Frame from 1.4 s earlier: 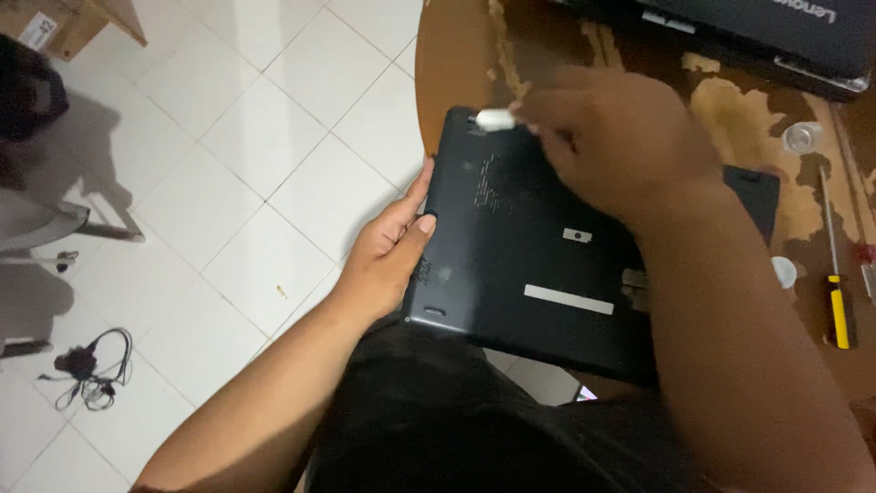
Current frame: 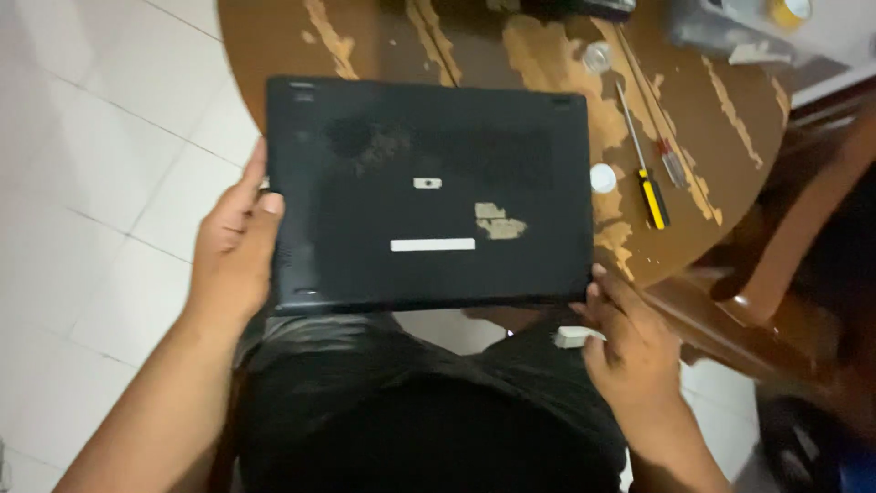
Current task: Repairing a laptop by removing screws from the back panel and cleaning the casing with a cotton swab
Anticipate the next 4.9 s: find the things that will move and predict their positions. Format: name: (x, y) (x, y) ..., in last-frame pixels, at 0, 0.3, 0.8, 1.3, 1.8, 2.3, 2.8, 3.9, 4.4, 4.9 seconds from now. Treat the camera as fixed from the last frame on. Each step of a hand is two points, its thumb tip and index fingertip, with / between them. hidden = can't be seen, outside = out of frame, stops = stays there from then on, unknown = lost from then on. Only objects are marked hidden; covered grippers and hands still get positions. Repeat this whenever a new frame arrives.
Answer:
black laptop with white labels on its underside: (430, 194) (440, 197) (439, 199) (441, 200) (447, 198) (445, 196) (448, 194) (447, 196) (442, 195) (440, 199)
white toothbrush: (597, 337) (587, 333) (587, 330) (586, 332) (589, 333) (589, 334) (591, 334) (594, 331) (592, 328) (624, 309)
left hand: (275, 199)/(260, 148) (273, 206)/(284, 144) (328, 126)/(302, 73) (373, 141)/(347, 86) (440, 137)/(428, 94) (502, 175)/(455, 98) (567, 206)/(523, 103) (444, 311)/(428, 241) (502, 326)/(495, 256) (374, 290)/(385, 243)
right hand: (600, 326)/(589, 287) (578, 304)/(578, 270) (577, 307)/(575, 271) (574, 311)/(574, 274) (576, 316)/(576, 275) (571, 315)/(576, 275) (570, 308)/(580, 275) (576, 308)/(578, 274) (597, 318)/(578, 273) (598, 326)/(614, 272)

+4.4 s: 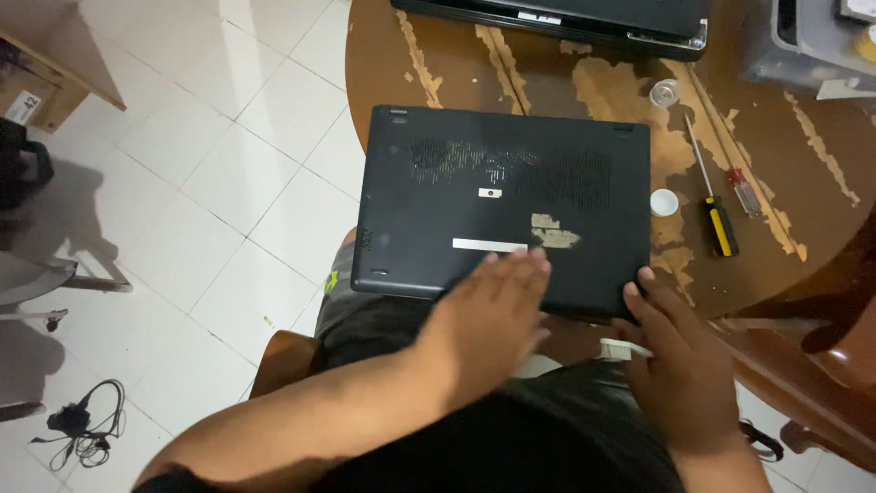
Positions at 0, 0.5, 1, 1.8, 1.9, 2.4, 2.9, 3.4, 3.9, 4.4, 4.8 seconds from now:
black laptop with white labels on its underside: (502, 208) (497, 205) (483, 202) (483, 201) (477, 199) (479, 200) (477, 198) (478, 200) (481, 199) stops
white toothbrush: (642, 351) (680, 338) (587, 273) (601, 228) (591, 250) (513, 247) (512, 245) (584, 252) (595, 218) (606, 243) (631, 249)
left hand: (548, 335)/(546, 266) (432, 278)/(446, 239) (440, 283)/(446, 238) (442, 291)/(447, 239) (438, 276)/(444, 237) (434, 277)/(436, 257) (434, 277)/(438, 256) (433, 280)/(453, 251) (437, 276)/(459, 249) stops
right hand: (649, 343)/(629, 292) (650, 351)/(672, 299) (632, 304)/(587, 265) (614, 242)/(603, 241) (616, 260)/(590, 255) (525, 255)/(522, 256) (524, 253)/(524, 254) (617, 269)/(595, 260) (605, 223)/(605, 225) (618, 256)/(610, 252) (651, 268)/(630, 256)

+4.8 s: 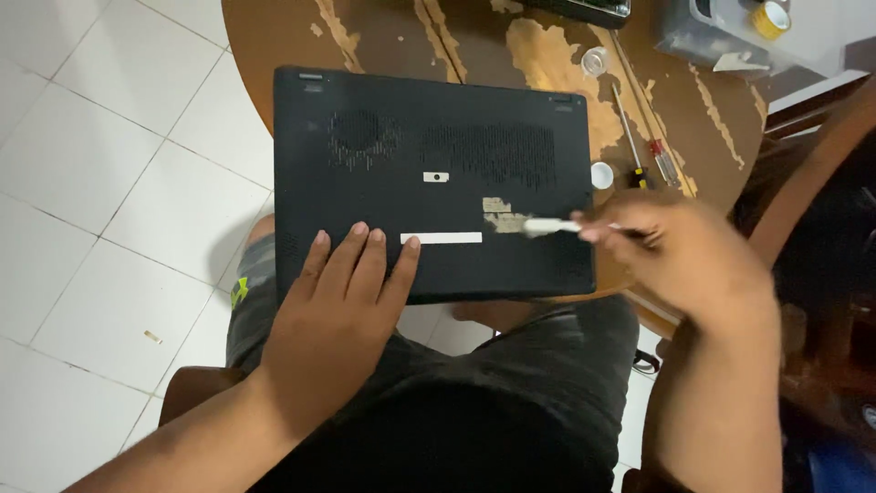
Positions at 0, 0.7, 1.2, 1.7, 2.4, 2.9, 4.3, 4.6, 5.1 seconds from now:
black laptop with white labels on its underside: (435, 188) (436, 187) (440, 186) (444, 186) (421, 182) (445, 184) (440, 200) (434, 208) (420, 213)
white toothbrush: (576, 226) (582, 205) (471, 174) (392, 122) (344, 141) (340, 184) (432, 47) (439, 54) (439, 54)
left hand: (389, 280)/(414, 246) (390, 279)/(412, 245) (390, 276)/(411, 246) (384, 293)/(353, 212) (217, 204)/(242, 155) (272, 182)/(267, 141) (296, 210)/(286, 189) (283, 212)/(282, 196) (264, 191)/(287, 194)
right hand: (597, 244)/(576, 233) (596, 216)/(589, 214) (478, 176)/(485, 184) (397, 120)/(413, 132) (359, 142)/(354, 141) (331, 183)/(367, 186) (457, 39)/(426, 38) (513, 7)/outside (651, 197)/(667, 191)

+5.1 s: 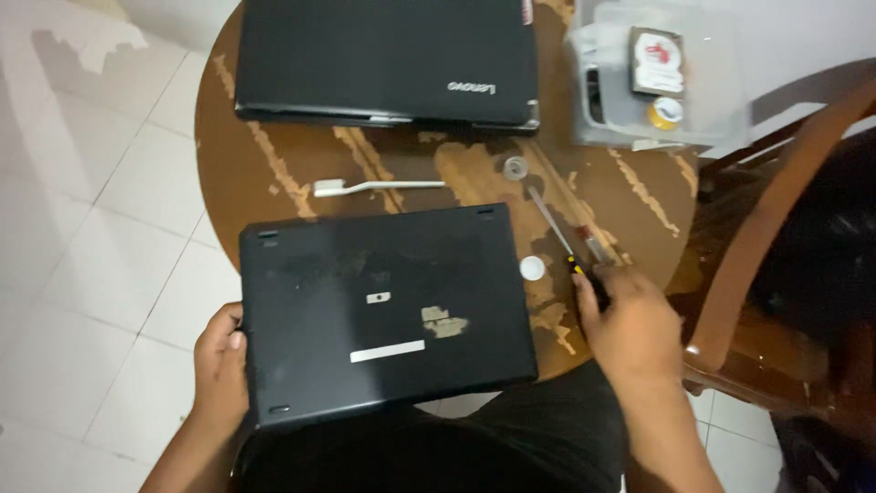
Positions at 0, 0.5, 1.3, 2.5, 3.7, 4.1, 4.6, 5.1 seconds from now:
yellow and black screwdriver: (572, 260) (593, 205) (614, 197) (506, 317) (573, 310) (712, 337) (708, 341) (620, 358)
left hand: (237, 332)/(264, 320) (241, 328)/(267, 324) (233, 319)/(246, 307) (382, 373)/(362, 318) (412, 281)/(417, 270) (523, 175)/(514, 180) (532, 149)/(546, 142) (593, 372)/(629, 358)
right hand: (580, 283)/(596, 273) (619, 223)/(610, 202) (637, 212)/(638, 199) (522, 320)/(506, 314) (599, 323)/(574, 320) (742, 363)/(727, 374) (740, 359)/(722, 370) (652, 366)/(628, 359)

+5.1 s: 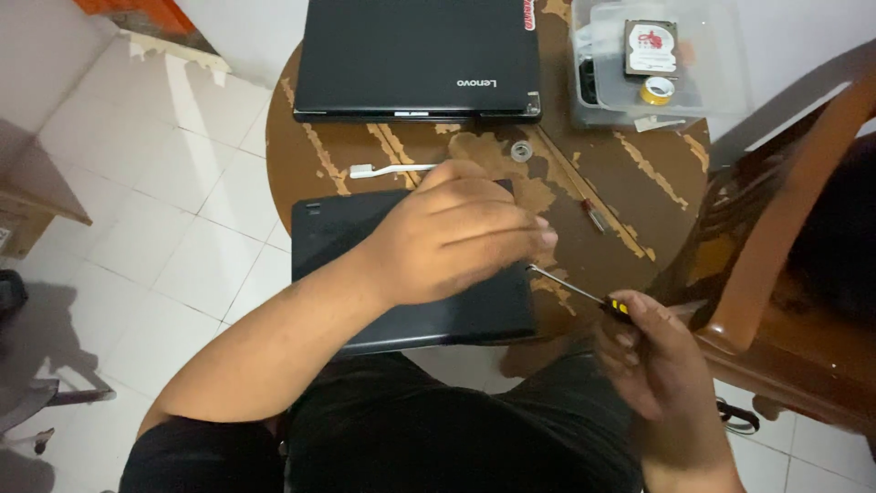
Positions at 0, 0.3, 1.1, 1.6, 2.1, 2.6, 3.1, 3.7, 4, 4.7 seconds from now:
black laptop with white labels on its underside: (413, 266) (413, 266) (413, 266) (413, 266) (413, 266) (413, 266) (413, 266) (413, 266) (413, 266) (445, 260)
yellow and black screwdriver: (608, 305) (606, 311) (614, 328) (600, 338) (589, 336) (575, 338) (566, 316) (578, 303) (588, 299) hidden
left hand: (517, 249)/(546, 239) (518, 269)/(540, 280) (470, 289)/(455, 283) (464, 276)/(495, 275) (462, 271)/(507, 272) (464, 273)/(540, 296) (452, 271)/(526, 266) (472, 285)/(512, 257) (475, 325)/(486, 244) (306, 281)/(307, 286)
right hand: (631, 306)/(610, 302) (631, 309)/(607, 306) (649, 334)/(635, 323) (634, 353)/(631, 342) (622, 352)/(615, 337) (602, 355)/(591, 331) (591, 329)/(592, 311) (602, 307)/(614, 297) (611, 305)/(627, 295) unknown

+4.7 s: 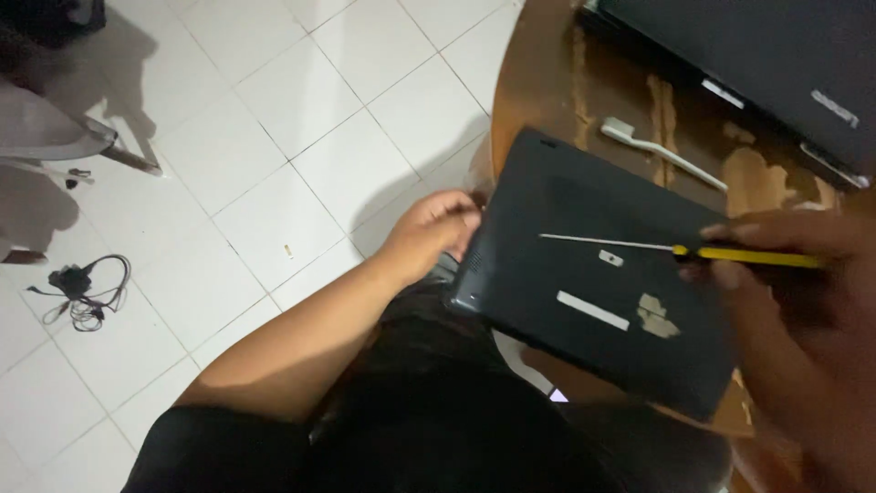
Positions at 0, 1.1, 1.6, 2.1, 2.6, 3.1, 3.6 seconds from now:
yellow and black screwdriver: hidden (527, 192) (510, 196) (507, 186) (520, 198) (523, 191) (504, 200)
left hand: (477, 221)/(474, 226) (486, 233)/(449, 242) (485, 233)/(450, 244) (460, 204)/(488, 183) (514, 216)/(528, 208) (515, 218)/(498, 226) (507, 227)/(486, 234)

